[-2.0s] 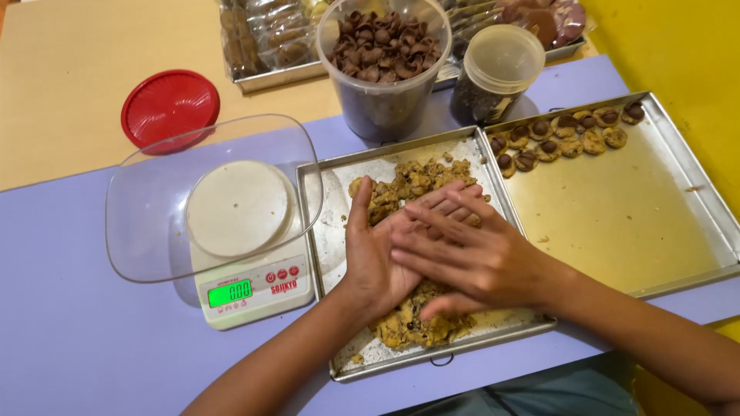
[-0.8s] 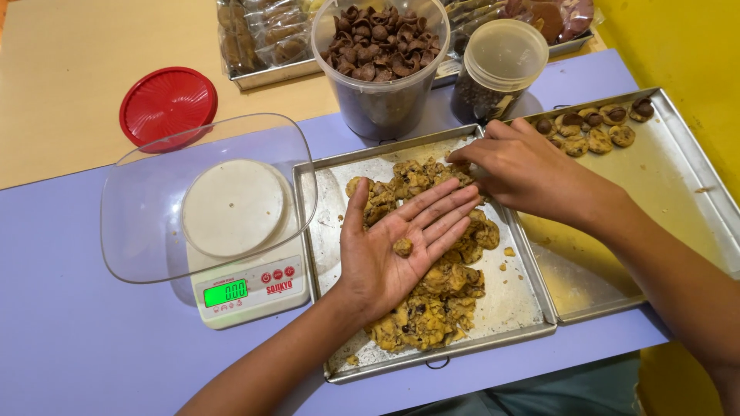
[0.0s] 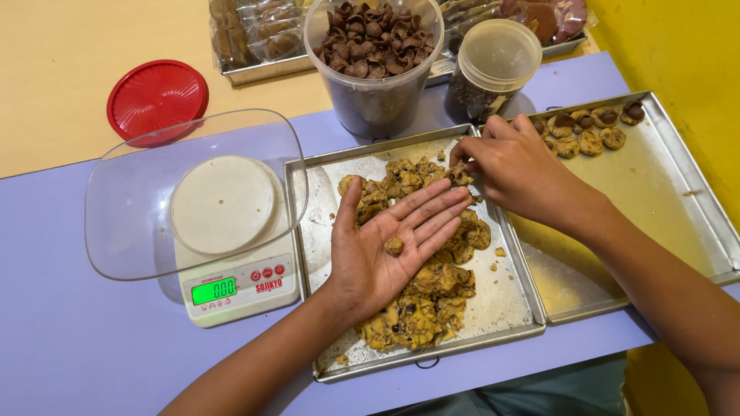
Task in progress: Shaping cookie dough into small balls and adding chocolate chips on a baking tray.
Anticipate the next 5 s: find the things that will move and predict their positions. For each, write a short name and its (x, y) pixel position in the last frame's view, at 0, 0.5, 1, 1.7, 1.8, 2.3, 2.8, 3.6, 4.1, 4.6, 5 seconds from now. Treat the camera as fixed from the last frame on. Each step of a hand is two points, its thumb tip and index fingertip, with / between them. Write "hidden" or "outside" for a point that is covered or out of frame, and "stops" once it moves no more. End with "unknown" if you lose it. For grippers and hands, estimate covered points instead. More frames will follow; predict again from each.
small pinch of cookie dough: (459, 172) (456, 175) (457, 169) (461, 163) (462, 161) (457, 150) (458, 159) (401, 233) stops
left hand: (360, 175)/(448, 184) (362, 174)/(447, 183) (362, 174)/(446, 184) (362, 173)/(447, 182) (363, 175)/(448, 182) (360, 172)/(445, 182) (361, 174)/(445, 182) (366, 176)/(440, 185) (365, 176)/(432, 189) (365, 173)/(447, 184) (363, 172)/(446, 184)
right hand: (468, 168)/(460, 164) (463, 177)/(455, 167) (462, 175)/(456, 167) (459, 163)/(465, 158) (463, 162)/(466, 159) (460, 157)/(444, 143) (461, 170)/(456, 150) (407, 238)/(397, 220) (437, 192)/(425, 174) (468, 149)/(443, 129) (464, 187)/(453, 165)

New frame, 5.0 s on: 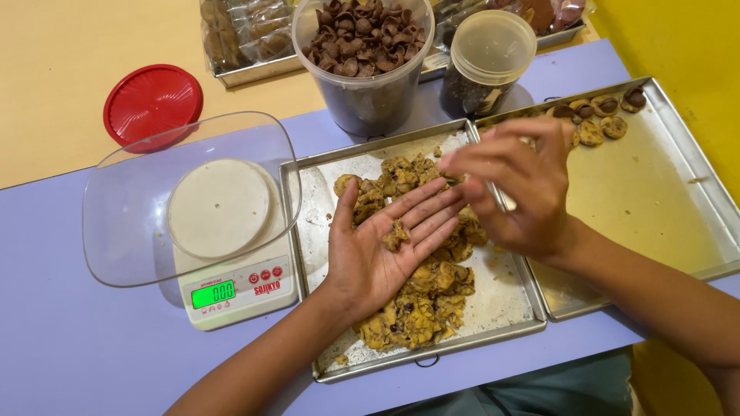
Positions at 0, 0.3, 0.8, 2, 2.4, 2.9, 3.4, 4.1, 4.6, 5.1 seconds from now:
small cookie dough ball: (393, 238) (394, 242) (387, 247) (382, 261) hidden hidden hidden hidden hidden hidden
left hand: (357, 173)/(443, 183) (357, 178)/(439, 187) (355, 176)/(439, 181) (356, 174)/(444, 179) (356, 177)/(440, 182) (352, 176)/(436, 183) (376, 183)/(446, 184) (374, 186)/(442, 191) (382, 186)/(447, 200) (379, 184)/(454, 194)
right hand: (459, 186)/(447, 164) (403, 250)/(400, 224) (394, 258)/(387, 243) (393, 265)/(383, 252) (400, 251)/(395, 238) (391, 303)/(372, 245) (400, 313)/(386, 255) (398, 308)/(381, 254) (409, 270)/(386, 215) (440, 322)/(404, 265)

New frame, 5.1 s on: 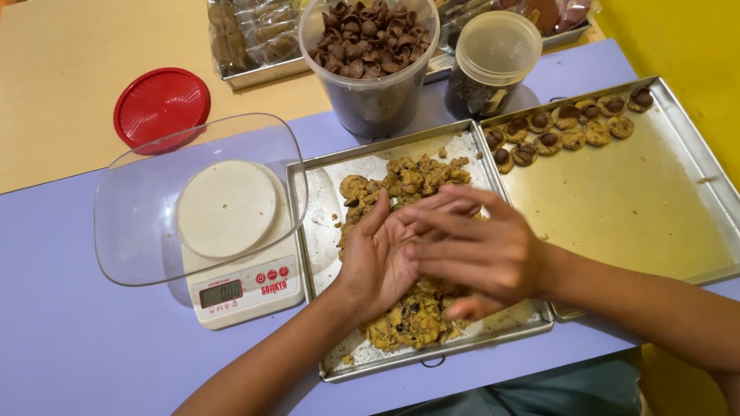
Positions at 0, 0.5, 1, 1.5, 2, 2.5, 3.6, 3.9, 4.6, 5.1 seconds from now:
small cookie dough ball: hidden hidden hidden (390, 254) hidden hidden (394, 255) (394, 252) (408, 260) (676, 70)
left hand: (384, 185)/(459, 194) (380, 185)/(457, 197) (384, 186)/(452, 196) (381, 183)/(445, 186) (358, 183)/(453, 180) (336, 196)/(419, 155) (327, 178)/(417, 174) (326, 179)/(424, 186) (328, 182)/(421, 172) (333, 178)/(424, 165)
right hand: (446, 321)/(409, 265) (456, 379)/(390, 265) (450, 314)/(392, 219) (473, 308)/(406, 226) (378, 360)/(320, 260) (367, 359)/(301, 261) (395, 240)/(349, 167) (390, 242)/(367, 207) (411, 276)/(411, 255) (665, 74)/(672, 67)

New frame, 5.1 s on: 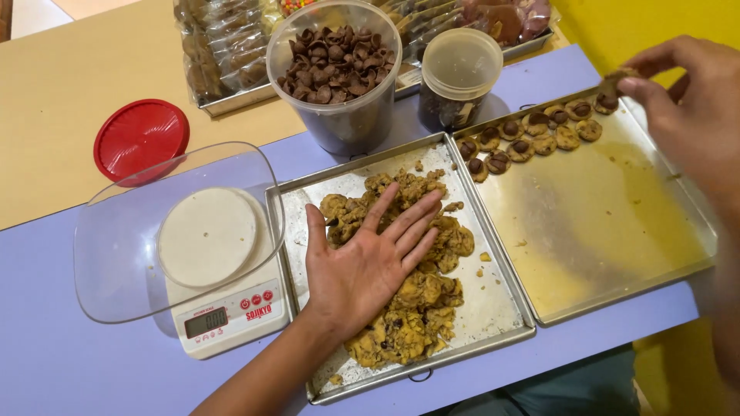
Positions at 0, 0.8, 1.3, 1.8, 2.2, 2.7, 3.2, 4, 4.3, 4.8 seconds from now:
small cookie dough ball: (619, 80) (611, 128) stops
left hand: (308, 199)/(398, 180) (312, 199)/(402, 180) (311, 198)/(403, 179) (336, 207)/(396, 199) (331, 204)/(395, 197) (334, 203)/(399, 196) stops
right hand: (623, 77)/(629, 69) (606, 123)/(631, 116) (618, 115)/(631, 104) (445, 211)/(417, 174) (437, 198)/(433, 178) stops

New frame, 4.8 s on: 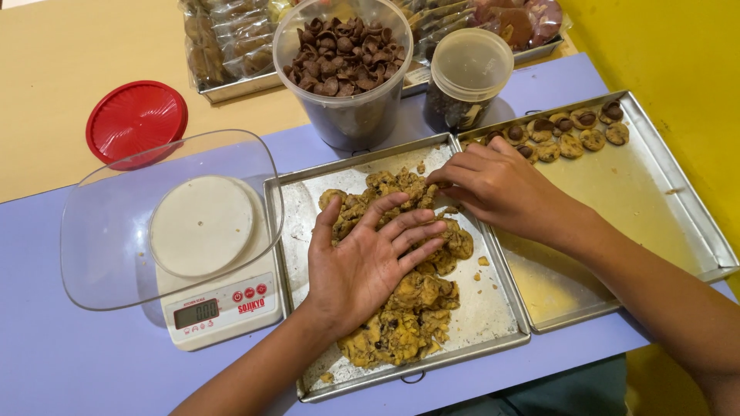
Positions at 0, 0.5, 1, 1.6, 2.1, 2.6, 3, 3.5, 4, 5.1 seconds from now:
right hand: (442, 197)/(432, 181) (444, 200)/(434, 182) (443, 199)/(434, 183) (441, 201)/(442, 183) (444, 201)/(442, 184) (440, 201)/(439, 184) (440, 201)/(440, 185) (444, 192)/(445, 170) (452, 187)/(446, 175) (455, 183)/(449, 176)

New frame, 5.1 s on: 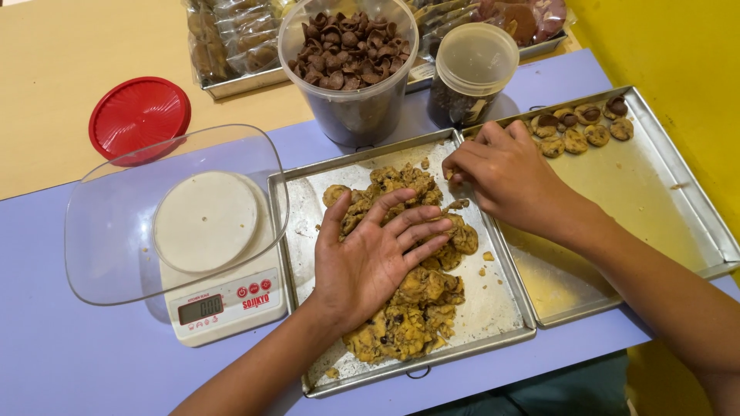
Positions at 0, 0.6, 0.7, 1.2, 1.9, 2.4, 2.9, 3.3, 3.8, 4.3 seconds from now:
crumbly lump of cookie dough: (456, 178) (440, 195) (407, 230) (377, 253) stops
left hand: (352, 191)/(415, 194) (356, 193)/(416, 189) (356, 192)/(413, 188) (354, 194)/(416, 193) (354, 194)/(415, 194) (354, 192)/(417, 194) (355, 192)/(415, 198) (354, 192)/(419, 195) (353, 192)/(410, 202) (355, 189)/(431, 202)
right hand: (458, 180)/(452, 172) (440, 198)/(431, 187) (418, 234)/(407, 215) (392, 242)/(378, 232) (378, 242)/(382, 227) (391, 233)/(375, 238) (392, 236)/(381, 231) (390, 237)/(390, 230) (392, 232)/(379, 220) (433, 167)/(417, 144)

